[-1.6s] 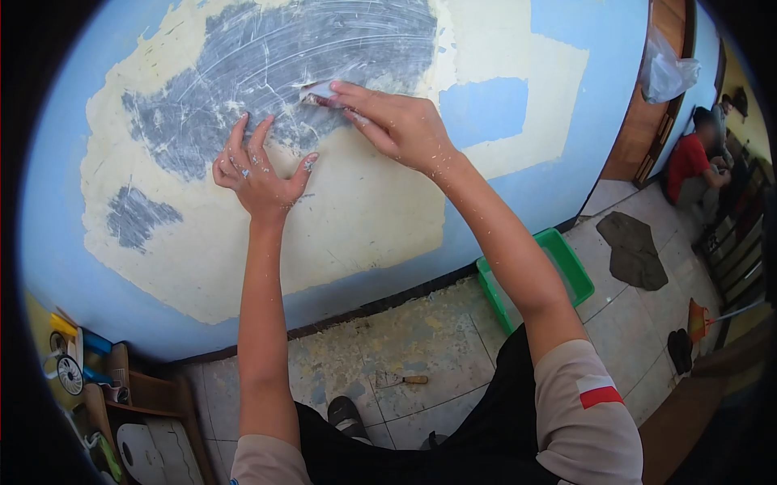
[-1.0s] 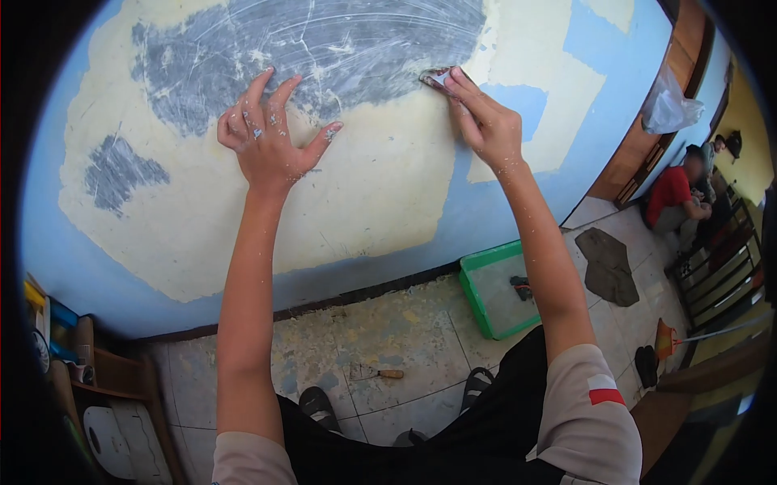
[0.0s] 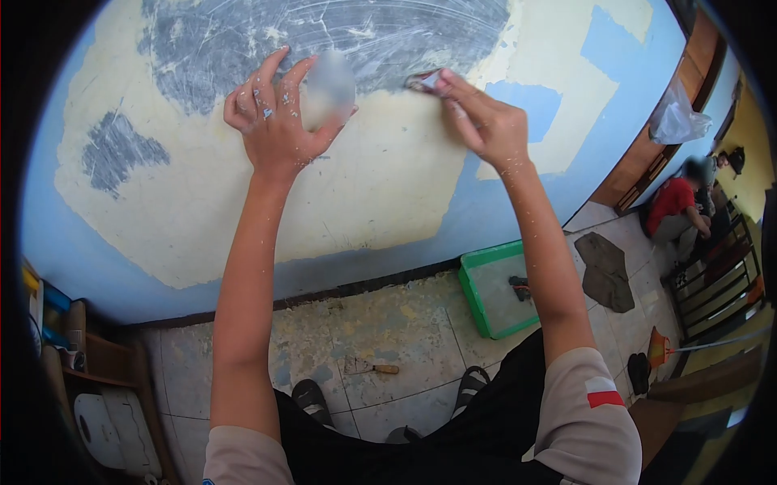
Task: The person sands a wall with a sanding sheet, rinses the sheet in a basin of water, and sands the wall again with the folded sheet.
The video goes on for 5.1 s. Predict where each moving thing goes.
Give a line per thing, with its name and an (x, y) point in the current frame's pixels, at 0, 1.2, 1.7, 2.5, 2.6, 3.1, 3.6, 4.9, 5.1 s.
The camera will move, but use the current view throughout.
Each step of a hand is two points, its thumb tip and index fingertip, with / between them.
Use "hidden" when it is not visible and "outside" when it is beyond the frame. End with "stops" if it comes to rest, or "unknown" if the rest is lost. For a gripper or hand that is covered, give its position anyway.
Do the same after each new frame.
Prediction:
folded sanding sheet: (424, 82) (373, 105) (432, 62) (444, 56) (422, 70) (402, 109) (449, 70) (448, 75) (368, 194)
right hand: (453, 101)/(443, 90) (393, 133)/(378, 106) (453, 86)/(441, 67) (453, 82)/(448, 59) (428, 100)/(424, 76) (430, 129)/(409, 108) (465, 91)/(456, 71) (453, 101)/(448, 78) (399, 207)/(384, 196)

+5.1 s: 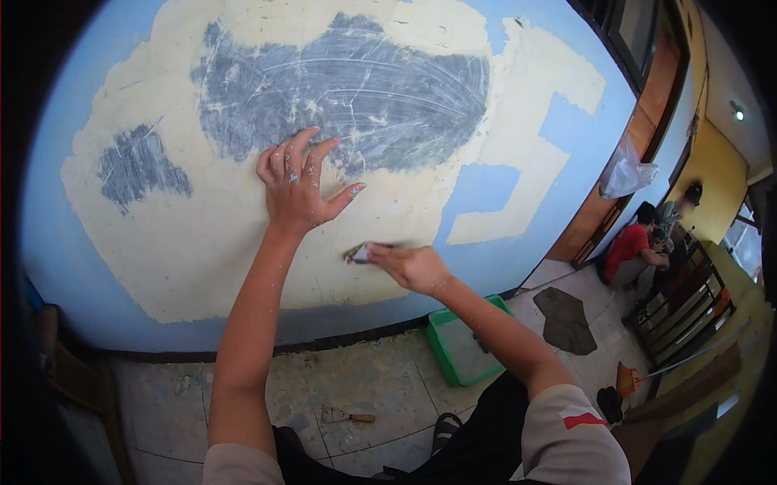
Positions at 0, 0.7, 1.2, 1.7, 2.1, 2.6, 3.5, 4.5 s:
folded sanding sheet: (359, 253) (413, 337) (414, 332) (403, 302) (404, 310) (409, 306) (412, 326) (450, 334)
left hand: (359, 183)/(335, 141) (354, 180)/(332, 141) (354, 176)/(331, 143) (352, 183)/(334, 148) (351, 184)/(331, 146) (353, 191)/(335, 151) (407, 332)/(407, 335) (449, 332)/(447, 332)
right hand: (385, 265)/(373, 255) (416, 340)/(418, 340) (419, 333)/(422, 333) (411, 293)/(402, 300) (411, 298)/(404, 307) (414, 292)/(405, 299) (473, 333)/(474, 324) (472, 331)/(471, 329)

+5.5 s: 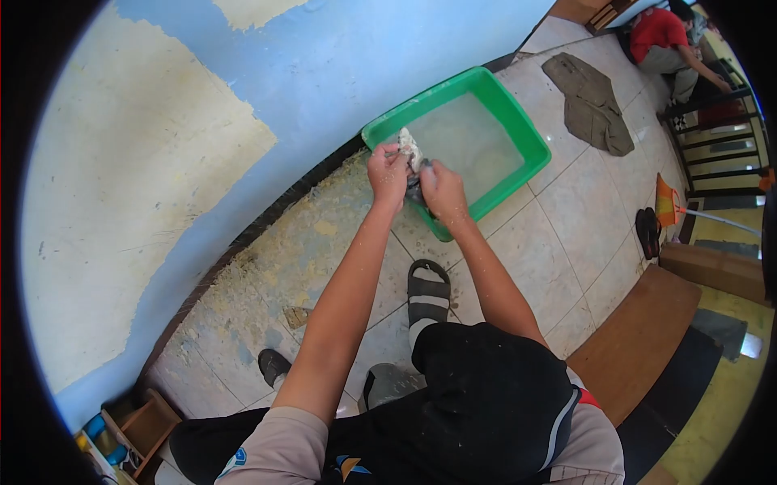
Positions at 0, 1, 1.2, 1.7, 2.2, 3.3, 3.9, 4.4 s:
folded sanding sheet: (409, 149) (414, 135) (408, 146) (415, 135) (419, 143) (417, 143) (432, 129) (417, 132)
dark scrubbing rag with an orange part: (420, 184) (423, 155) (420, 171) (427, 157) (440, 176) (441, 161) (443, 147) (425, 150)
left hand: (409, 148)/(402, 145) (414, 151)/(409, 144) (402, 147)/(393, 145) (414, 139)/(402, 135) (416, 137)/(405, 130) (414, 137)/(400, 132) (428, 134)/(422, 128) (414, 139)/(409, 133)
right hand: (427, 167)/(432, 174) (425, 149)/(429, 151) (422, 172)/(427, 171) (428, 151)/(431, 156) (445, 161)/(446, 169) (442, 152)/(445, 164) (448, 138)/(451, 148) (430, 142)/(436, 151)

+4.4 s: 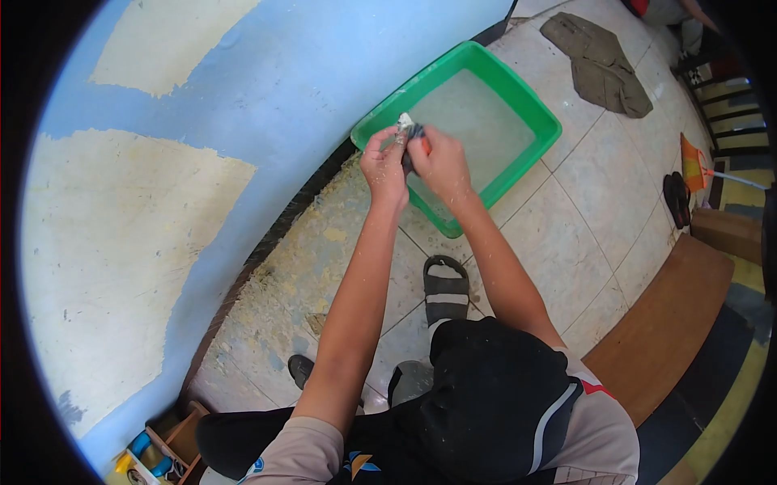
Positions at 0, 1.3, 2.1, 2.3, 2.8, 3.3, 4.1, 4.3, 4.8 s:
folded sanding sheet: (404, 126) (399, 138) (440, 148) (456, 145) hidden hidden (344, 223) (309, 253) hidden
dark scrubbing rag with an orange part: (414, 145) (432, 169) stops
left hand: (402, 135)/(397, 128) (390, 132)/(384, 119) (410, 156)/(391, 139) (370, 176)/(361, 162) (298, 244)/(304, 232) (294, 252)/(299, 240) (306, 254)/(306, 234) (306, 262)/(311, 245) (327, 301)/(328, 295)
right hand: (418, 136)/(428, 144) (432, 159)/(443, 162) (435, 151)/(432, 156) (443, 154)/(451, 157) (424, 181)/(437, 182) (420, 189)/(431, 189) (352, 232)/(355, 231) (316, 263)/(318, 263) (312, 276)/(310, 273)

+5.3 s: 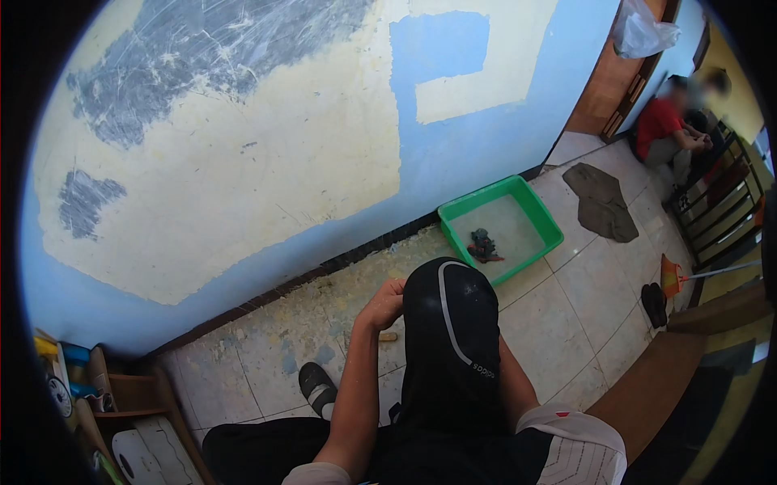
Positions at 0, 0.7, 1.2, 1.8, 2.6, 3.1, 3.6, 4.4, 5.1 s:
folded sanding sheet: hidden hidden (355, 250) (283, 234) (298, 60) (269, 38) (284, 92) (286, 92) (276, 59)
left hand: (419, 295)/(426, 291) (406, 302)/(416, 296) (342, 249)/(348, 241) (274, 232)/(276, 222) (235, 96)/(231, 87) (246, 104)/(245, 88) (259, 126)/(261, 94) (263, 125)/(263, 90) (251, 124)/(247, 97)
right hand: (416, 293)/(410, 292) (425, 272)/(417, 270) (435, 245)/(426, 242) (284, 227)/(280, 226) (319, 80)/(309, 61) (278, 62)/(265, 44) (295, 106)/(281, 91) (297, 106)/(284, 90) (286, 86)/(272, 70)

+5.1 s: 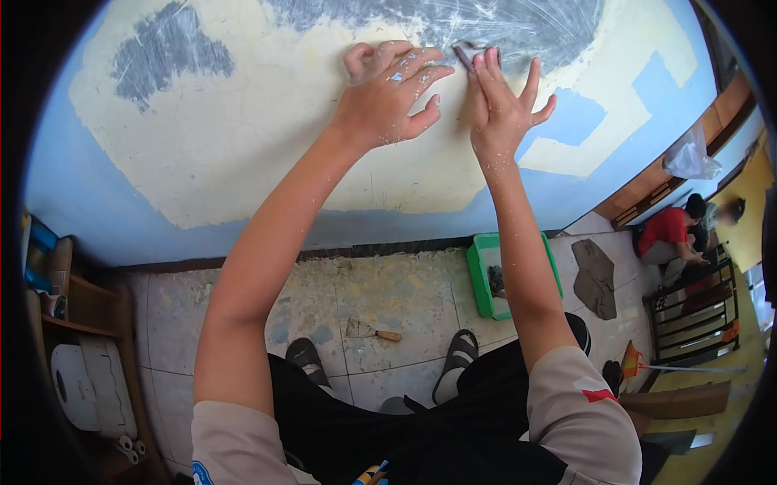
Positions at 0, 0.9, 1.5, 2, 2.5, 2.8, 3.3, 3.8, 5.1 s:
folded sanding sheet: (476, 57) (468, 51) (467, 65) (469, 65) (470, 52) (462, 84) (465, 77) (465, 77) (468, 83)
left hand: (432, 96)/(447, 72) (433, 100)/(451, 76) (445, 111)/(465, 83) (439, 118)/(469, 75) (437, 109)/(475, 66) (431, 141)/(459, 91) (433, 123)/(463, 80) (440, 125)/(477, 79) (453, 102)/(451, 95)
right hand: (468, 84)/(467, 63) (468, 73)/(472, 53) (464, 91)/(466, 71) (473, 90)/(470, 67) (470, 80)/(466, 61) (461, 105)/(456, 86) (466, 101)/(464, 81) (473, 100)/(471, 82) (479, 88)/(485, 82)

